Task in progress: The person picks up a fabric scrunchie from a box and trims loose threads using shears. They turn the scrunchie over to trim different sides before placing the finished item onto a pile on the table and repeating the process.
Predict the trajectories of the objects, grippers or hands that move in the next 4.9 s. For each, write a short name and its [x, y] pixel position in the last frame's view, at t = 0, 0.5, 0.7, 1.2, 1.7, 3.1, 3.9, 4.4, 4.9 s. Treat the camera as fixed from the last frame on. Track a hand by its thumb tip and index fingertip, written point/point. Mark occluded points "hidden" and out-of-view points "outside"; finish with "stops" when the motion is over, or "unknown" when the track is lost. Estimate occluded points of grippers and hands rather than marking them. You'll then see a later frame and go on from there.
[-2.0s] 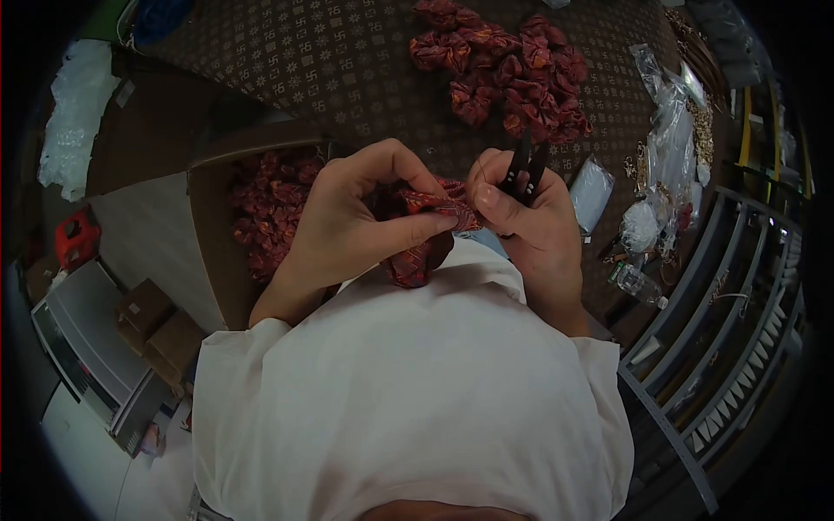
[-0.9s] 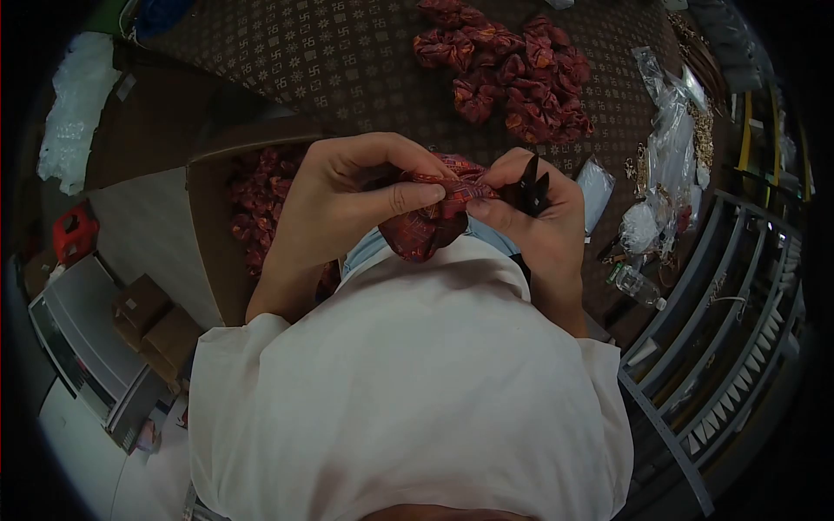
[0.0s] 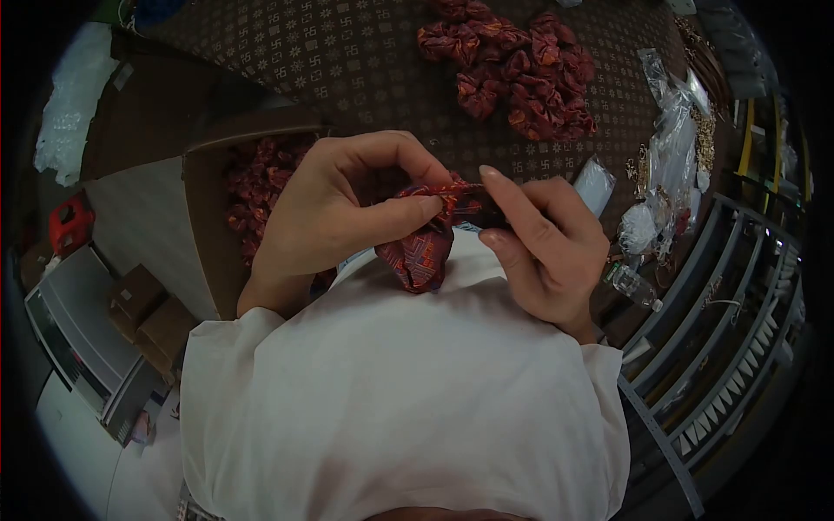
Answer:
black thread snips: [487, 210] [474, 213] [475, 215] [487, 228] [475, 227] [502, 158] [541, 132] [530, 169] [518, 217]
red patterned scrunchie: [425, 234] [419, 238] [420, 241] [423, 246] [418, 258] [458, 187] [449, 218] [439, 223] [432, 233]
left hand: [434, 202]/[441, 187] [428, 223]/[444, 202] [429, 224]/[445, 202] [435, 226]/[449, 200] [434, 232]/[438, 214] [477, 211]/[476, 143] [448, 184]/[466, 155] [458, 205]/[463, 180] [452, 217]/[457, 205]
right hand: [480, 235]/[490, 174] [475, 234]/[478, 183] [478, 231]/[479, 185] [483, 249]/[487, 194] [475, 249]/[468, 199] [475, 165]/[478, 149] [515, 142]/[507, 121] [491, 188]/[495, 165] [501, 233]/[510, 178]

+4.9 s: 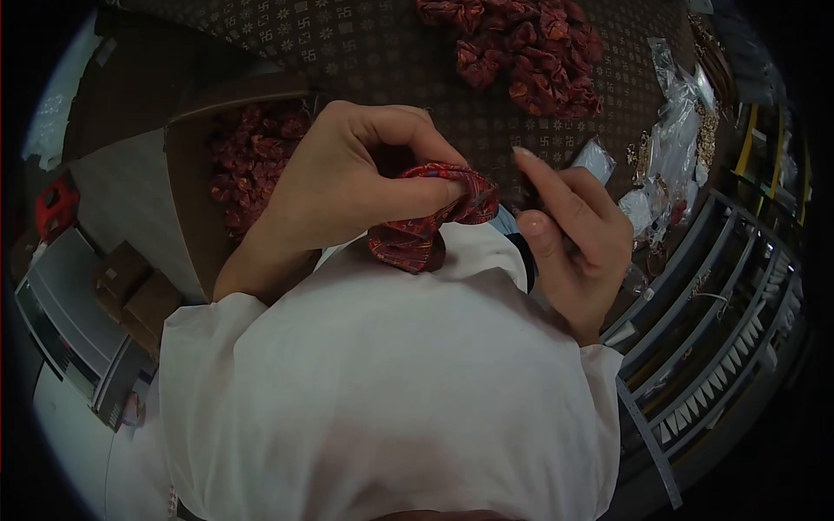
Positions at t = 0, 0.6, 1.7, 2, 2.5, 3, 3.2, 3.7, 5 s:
black thread snips: [530, 199] [492, 189] [491, 191] [533, 167] [536, 183] [548, 188] [557, 181] [561, 179] [486, 77]
left hand: [454, 195]/[461, 181] [449, 195]/[454, 184] [450, 197]/[459, 184] [448, 192]/[455, 181] [441, 170]/[453, 163] [454, 161]/[458, 151] [463, 195]/[473, 183] [447, 176]/[466, 169] [408, 192]/[398, 158]
right hand: [509, 216]/[524, 155] [492, 210]/[501, 166] [493, 207]/[496, 167] [515, 195]/[511, 153] [493, 198]/[492, 173] [500, 204]/[507, 166] [511, 212]/[518, 171] [521, 206]/[525, 169] [480, 77]/[487, 64]

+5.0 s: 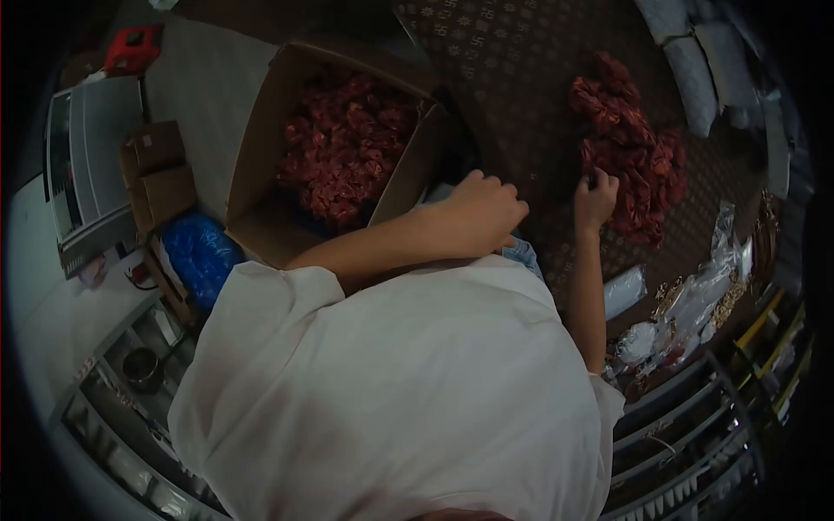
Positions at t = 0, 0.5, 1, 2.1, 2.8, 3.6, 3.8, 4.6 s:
black thread snips: [592, 176] [642, 231] [649, 257] [648, 270] [600, 239] [630, 273] [646, 284] [647, 293]
red patterned scrunchie: [599, 156] [579, 223] [590, 238] [568, 257] [569, 211] [601, 241] [602, 258] [590, 285]
left hand: [503, 240]/[508, 208] [570, 203]/[574, 180] [579, 224]/[598, 204] [567, 266]/[591, 239] [552, 201]/[551, 170] [594, 223]/[599, 207] [584, 232]/[595, 214] [584, 279]/[603, 264]
right hand: [587, 174]/[598, 166] [618, 235]/[622, 230] [626, 259]/[626, 234] [615, 257]/[618, 251] [590, 226]/[593, 228] [612, 262]/[623, 245] [622, 278]/[630, 260] [619, 298]/[626, 277]

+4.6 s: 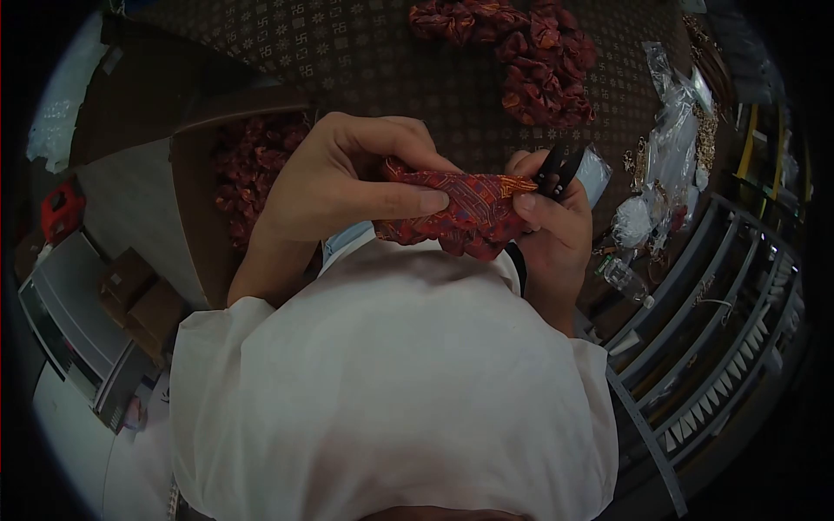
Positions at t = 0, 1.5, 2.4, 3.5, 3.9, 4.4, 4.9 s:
black thread snips: [555, 176] [505, 214] [547, 197] [478, 201] [549, 149] [555, 196] [547, 217]
red patterned scrunchie: [456, 208] [474, 141] [434, 226] [423, 233] [426, 228] [456, 193] [450, 233]
left hand: [437, 208]/[450, 178] [471, 161]/[470, 128] [450, 203]/[456, 194] [447, 205]/[453, 196] [442, 202]/[448, 188] [376, 91]/[381, 104] [451, 215]/[466, 194]
right hand: [520, 200]/[517, 172] [473, 198]/[492, 178] [509, 185]/[521, 159] [481, 217]/[489, 173] [553, 150]/[525, 121] [502, 197]/[515, 207] [498, 226]/[500, 225]

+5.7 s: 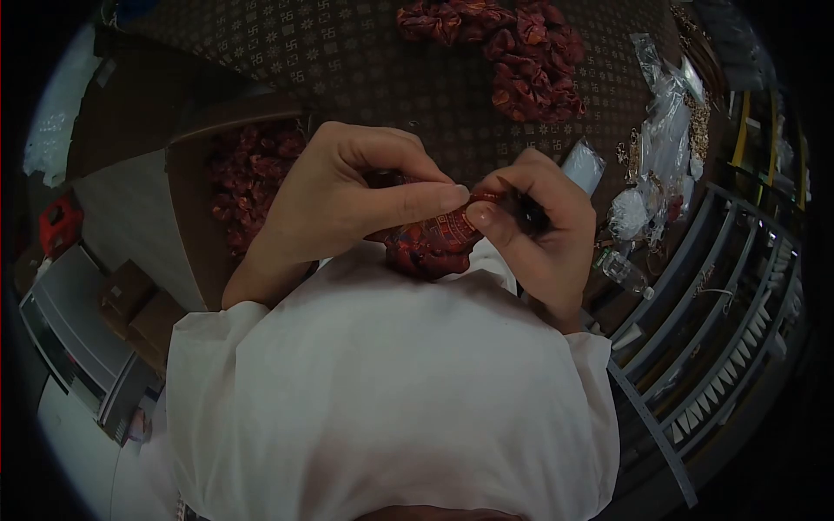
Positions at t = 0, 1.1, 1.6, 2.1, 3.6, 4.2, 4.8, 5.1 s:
black thread snips: [529, 210] [525, 111] [499, 107] [561, 129] [480, 180] [459, 180] [461, 183] [514, 169]
red patterned scrunchie: [515, 100] [515, 100] [515, 81] [467, 111] [408, 201] [406, 209] [413, 215] [424, 205]
left hand: [449, 199]/[450, 194] [265, 182]/[253, 171] [357, 169]/[343, 144] [447, 136]/[439, 94] [428, 179]/[427, 161] [428, 192]/[432, 164] [432, 196]/[436, 174] [427, 187]/[430, 165]
right hand: [476, 215]/[490, 182] [508, 105]/[518, 101] [499, 111]/[507, 100] [539, 132]/[536, 122] [464, 197]/[478, 130] [455, 200]/[462, 147] [463, 196]/[466, 152] [506, 180]/[482, 138]

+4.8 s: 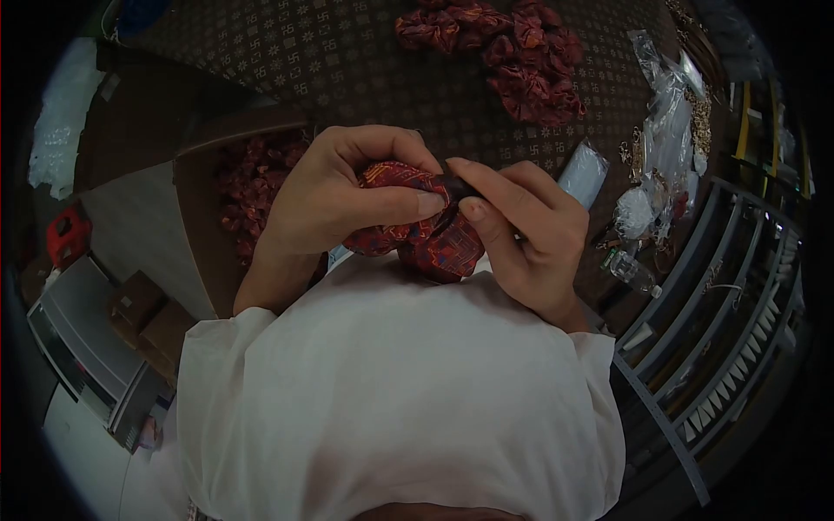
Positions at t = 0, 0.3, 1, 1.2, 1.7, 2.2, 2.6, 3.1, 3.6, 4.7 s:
black thread snips: [460, 191] [511, 176] [514, 178] [510, 185] [526, 200] [490, 202] [507, 216] [456, 230] [457, 228] [494, 123]
red patterned scrunchie: [414, 224] [424, 214] [450, 223] [441, 221] [428, 223] [409, 215] [409, 233] [408, 242] [410, 239] [330, 197]
left hand: [432, 206]/[435, 183] [427, 197]/[429, 175] [446, 188]/[444, 149] [442, 216]/[442, 199] [432, 214]/[431, 209] [436, 211]/[429, 193] [442, 239]/[429, 219] [435, 247]/[430, 229] [436, 248]/[430, 228] [338, 198]/[331, 186]
right hand: [463, 204]/[463, 161] [502, 187]/[479, 147] [493, 209]/[476, 179] [477, 216]/[468, 189] [488, 219]/[494, 170] [448, 222]/[464, 192] [461, 241]/[470, 185] [459, 255]/[452, 198] [461, 245]/[457, 199] [477, 121]/[472, 121]

